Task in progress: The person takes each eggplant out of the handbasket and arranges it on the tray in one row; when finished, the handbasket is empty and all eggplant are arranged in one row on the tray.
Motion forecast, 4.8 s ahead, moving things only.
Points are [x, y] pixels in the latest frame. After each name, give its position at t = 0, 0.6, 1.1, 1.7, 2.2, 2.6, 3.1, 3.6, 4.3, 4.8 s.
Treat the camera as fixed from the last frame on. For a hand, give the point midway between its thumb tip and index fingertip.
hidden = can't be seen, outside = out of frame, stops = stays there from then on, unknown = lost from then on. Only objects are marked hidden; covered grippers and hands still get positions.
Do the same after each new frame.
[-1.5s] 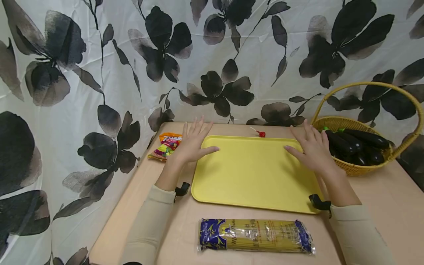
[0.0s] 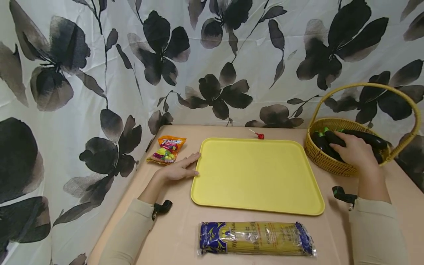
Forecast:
dark purple eggplant with green stem: [336, 141] [334, 142] [332, 142] [324, 129] [279, 141] [258, 146] [234, 153] [222, 159] [216, 164] [216, 165]
right hand: [334, 135] [331, 138] [332, 139] [321, 125] [273, 137] [251, 143] [228, 153] [215, 160] [210, 165] [209, 165]

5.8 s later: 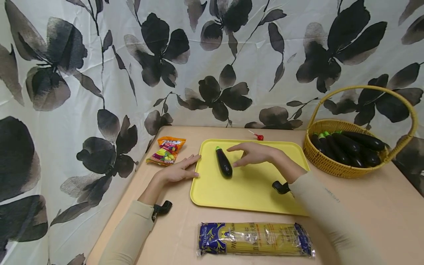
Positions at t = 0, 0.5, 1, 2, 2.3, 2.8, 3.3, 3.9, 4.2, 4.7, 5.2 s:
dark purple eggplant with green stem: [346, 144] [346, 144] [346, 144] [342, 139] [342, 139] [341, 138] [341, 138] [334, 131] [330, 129] [326, 134] [307, 128]
right hand: [229, 159] [265, 135] [304, 125] [340, 133] [343, 136] [342, 136] [342, 135] [337, 127] [331, 126] [329, 133] [309, 129]

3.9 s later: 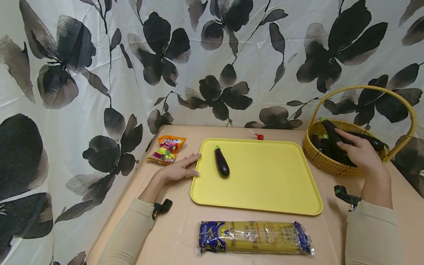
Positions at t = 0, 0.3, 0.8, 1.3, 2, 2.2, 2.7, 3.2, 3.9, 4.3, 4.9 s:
dark purple eggplant with green stem: [335, 136] [330, 134] [326, 139] [305, 132] [261, 144] [252, 152] [240, 161] [234, 164] [225, 166] stops
right hand: [338, 133] [331, 131] [329, 138] [309, 134] [260, 148] [250, 156] [237, 165] [229, 167] [222, 168] [221, 168] [225, 165]

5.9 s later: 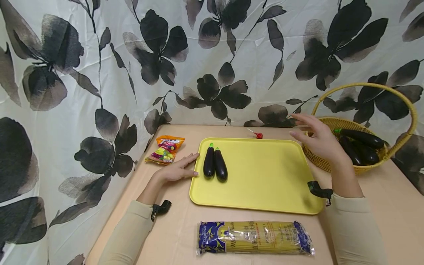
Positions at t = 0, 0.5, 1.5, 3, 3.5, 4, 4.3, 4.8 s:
dark purple eggplant with green stem: [363, 138] [363, 138] [357, 134] hidden hidden [356, 136] [352, 136] [338, 129]
right hand: [291, 124] [322, 118] [344, 130] unknown

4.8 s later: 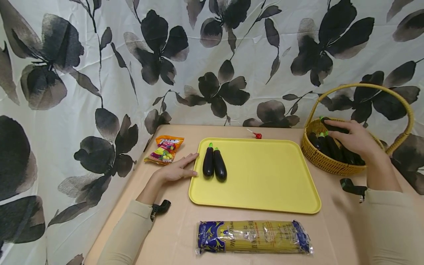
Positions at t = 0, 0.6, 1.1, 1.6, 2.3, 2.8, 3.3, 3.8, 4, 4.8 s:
dark purple eggplant with green stem: [338, 127] [318, 127] [300, 131] [279, 139] [255, 153] [243, 160] [238, 164] [234, 166] [235, 166] [230, 166]
right hand: [328, 125] [315, 119] [298, 126] [275, 135] [249, 151] [237, 161] [231, 166] [227, 167] stops

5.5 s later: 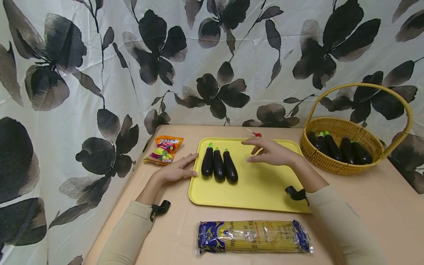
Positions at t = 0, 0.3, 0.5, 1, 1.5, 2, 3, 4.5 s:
dark purple eggplant with green stem: [323, 145] [323, 145] [323, 145] [323, 145] [323, 145] [322, 140] [323, 142] [317, 131]
right hand: [243, 152] [263, 138] [278, 131] [301, 126] [316, 128] [314, 136] [317, 138] [315, 132]

